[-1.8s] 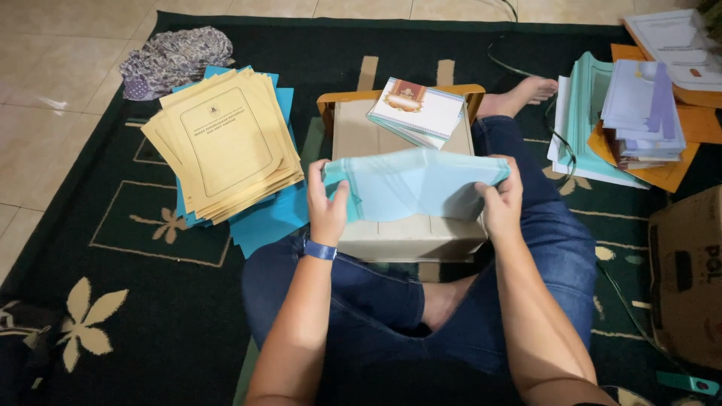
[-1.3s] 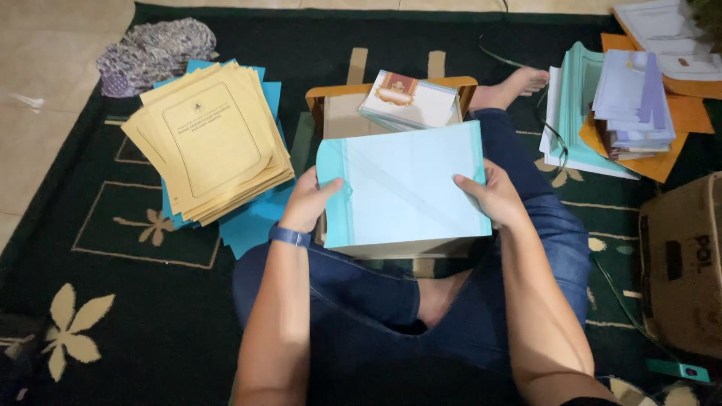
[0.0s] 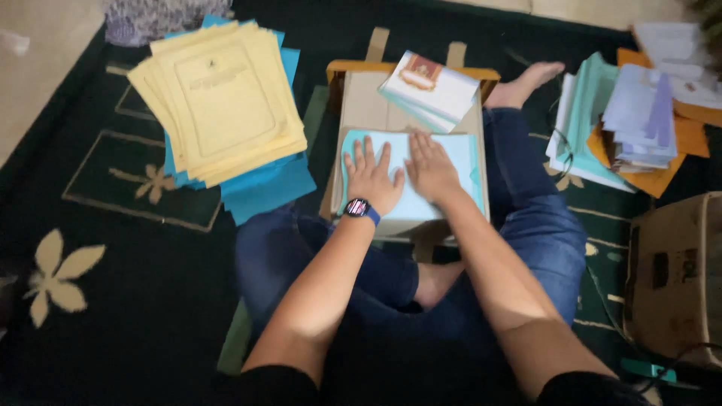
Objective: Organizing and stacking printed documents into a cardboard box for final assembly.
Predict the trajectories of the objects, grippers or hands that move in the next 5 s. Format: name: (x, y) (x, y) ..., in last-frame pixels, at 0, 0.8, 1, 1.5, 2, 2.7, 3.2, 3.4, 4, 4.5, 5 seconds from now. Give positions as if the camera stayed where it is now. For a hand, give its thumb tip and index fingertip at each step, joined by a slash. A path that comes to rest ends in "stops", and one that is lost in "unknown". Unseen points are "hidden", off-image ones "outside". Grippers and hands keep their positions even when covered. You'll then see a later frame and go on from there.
teal-edged folded invitation card: (431, 88) (431, 88) (433, 89) (464, 47) (420, 138) (438, 152) (422, 178) (424, 177) (426, 177) (415, 181) (415, 181)
left hand: (400, 169)/(387, 141) (400, 173)/(386, 144) (399, 173)/(385, 144) (387, 172)/(381, 151) (402, 159)/(403, 148) (381, 153)/(374, 146) (370, 178)/(360, 175) (370, 177)/(362, 173) (365, 180)/(340, 139) (396, 168)/(380, 142) (397, 170)/(377, 141)
right hand: (407, 163)/(415, 135) (437, 118)/(447, 90) (437, 121)/(448, 100) (493, 78)/(495, 70) (443, 172)/(448, 160) (484, 168)/(487, 164) (466, 196)/(476, 187) (464, 197)/(482, 181) (416, 185)/(426, 158) (414, 185)/(423, 157) (413, 173)/(422, 146)

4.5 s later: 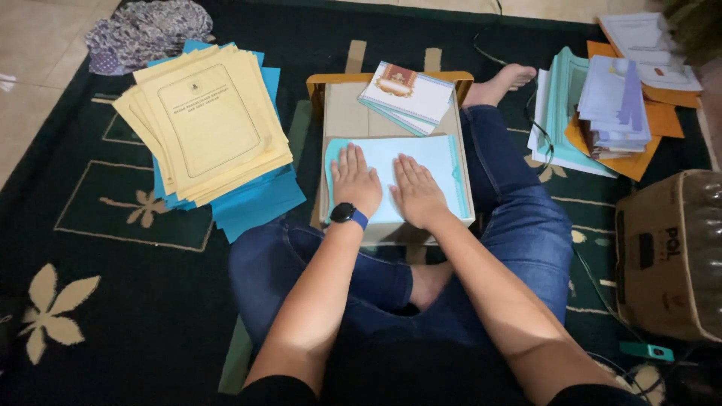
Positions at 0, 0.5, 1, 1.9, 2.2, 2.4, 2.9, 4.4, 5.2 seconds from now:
teal-edged folded invitation card: (408, 92) (408, 92) (408, 92) (408, 92) (408, 92) (408, 92) (407, 92) (408, 144) (401, 172)
left hand: (373, 171)/(356, 147) (374, 173)/(352, 146) (376, 173)/(350, 145) (372, 168)/(344, 142) (370, 178)/(345, 153) (370, 181)/(344, 155) (369, 181)/(343, 154) (375, 159)/(375, 166) (350, 182)/(341, 180)
right hand: (392, 185)/(398, 158) (390, 174)/(396, 147) (408, 157)/(434, 132) (398, 188)/(406, 158) (396, 177)/(408, 149) (410, 140)/(411, 134) (409, 113)/(417, 111) (434, 174)/(426, 171) (458, 180)/(469, 162)

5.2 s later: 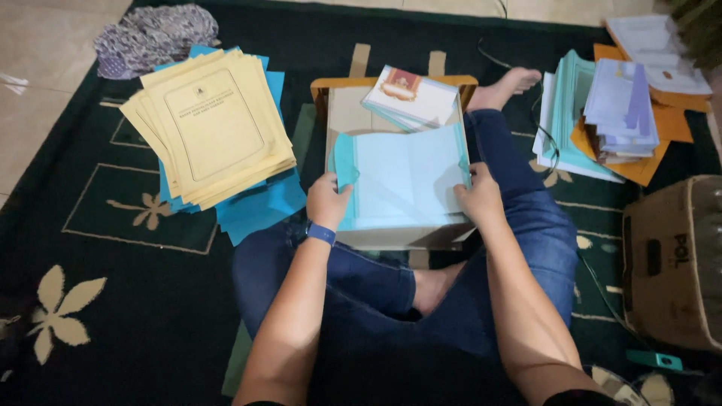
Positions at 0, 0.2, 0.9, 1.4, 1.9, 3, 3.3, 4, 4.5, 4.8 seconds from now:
left hand: (351, 187)/(342, 186) (348, 184)/(336, 188) (348, 194)/(341, 186) (350, 194)/(344, 186) (382, 169)/(366, 147) (380, 177)/(360, 154) (381, 178)/(361, 158) (362, 190)/(348, 165) (370, 182)/(343, 162) (361, 178)/(342, 160)
right hand: (460, 186)/(471, 168) (460, 186)/(472, 168) (444, 187)/(475, 148) (396, 192)/(405, 163) (398, 191)/(406, 163) (394, 191)/(401, 161) (391, 180)/(399, 148) (414, 183)/(439, 155) (420, 182)/(450, 159) (420, 186)/(444, 164)

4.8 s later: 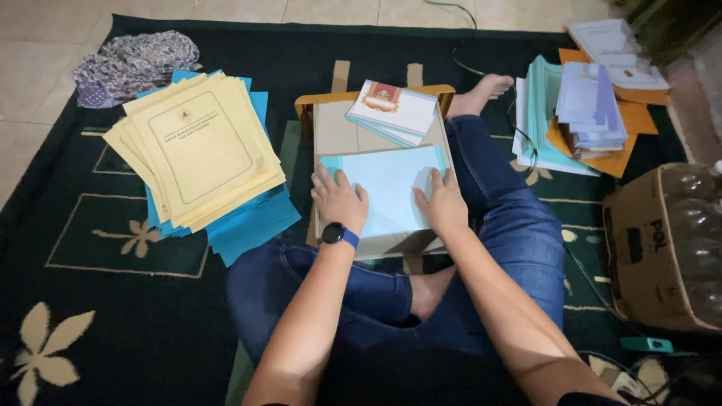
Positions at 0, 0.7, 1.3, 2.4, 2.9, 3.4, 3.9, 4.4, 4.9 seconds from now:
teal-edged folded invitation card: (394, 108) (394, 108) (392, 108) (403, 149) (396, 150) (396, 154) (396, 156) (398, 159) (397, 188)
left hand: (358, 187)/(338, 170) (361, 186)/(338, 163) (361, 189)/(336, 166) (403, 184)/(392, 170) (405, 176)/(407, 172) (403, 182)/(404, 176) (377, 177)/(377, 170) (373, 170)/(360, 156) (352, 196)/(343, 193)
right hand: (416, 190)/(437, 167) (371, 175)/(373, 152) (394, 130)/(400, 119) (426, 176)/(423, 160) (415, 192)/(418, 160) (406, 196)/(406, 170) (418, 185)/(438, 159) (433, 182)/(429, 179) (451, 197)/(462, 195)

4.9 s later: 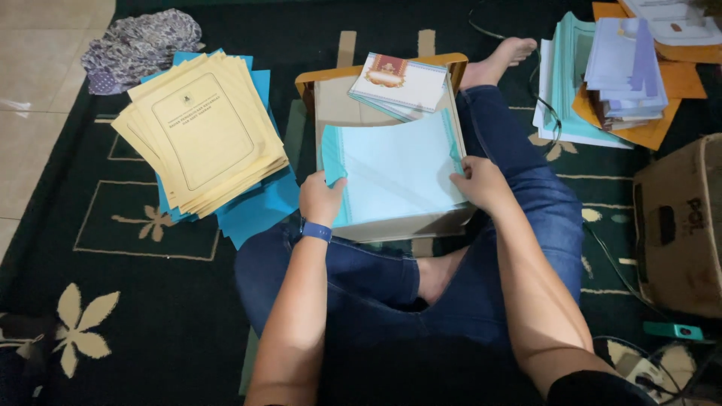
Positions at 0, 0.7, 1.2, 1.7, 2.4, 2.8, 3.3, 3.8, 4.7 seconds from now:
teal-edged folded invitation card: (395, 169) (391, 174) (379, 178) stops
teal-edged folded invitation card: (400, 82) (400, 82) (400, 82) (400, 82) (400, 82) (400, 82) (399, 79) (405, 77) (403, 127)
left hand: (345, 179)/(336, 177) (346, 183)/(335, 181) (338, 183)/(315, 167) (362, 157)/(352, 135) (361, 174)/(346, 148) (366, 167)/(341, 143) (365, 173)/(342, 148) (363, 172)/(339, 148) (399, 179)/(408, 170)
right hand: (451, 178)/(464, 175) (442, 184)/(455, 159) (388, 185)/(391, 155) (387, 184)/(391, 154) (377, 167)/(384, 138) (383, 175)/(389, 146) (401, 117)/(402, 105) (407, 96)/(413, 97) (401, 196)/(409, 192)

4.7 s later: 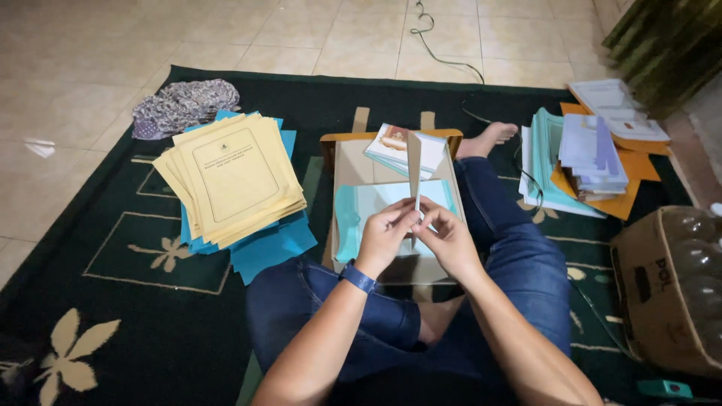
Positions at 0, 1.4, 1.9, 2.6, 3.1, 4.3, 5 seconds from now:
teal-edged folded invitation card: (414, 180) (416, 173) (417, 205) (395, 208) (384, 209) (408, 218) (405, 219)
left hand: (414, 214)/(420, 209) (461, 262)/(458, 267) (368, 208)/(368, 208) (369, 216)/(366, 204) (368, 217)/(365, 204) (387, 222)/(373, 206) (356, 221)/(349, 228)
right hand: (414, 229)/(421, 225) (449, 185)/(442, 172) (433, 212)/(437, 201) (416, 215)/(422, 199) (396, 237)/(411, 204) (406, 235)/(409, 210) (406, 234)/(412, 215)

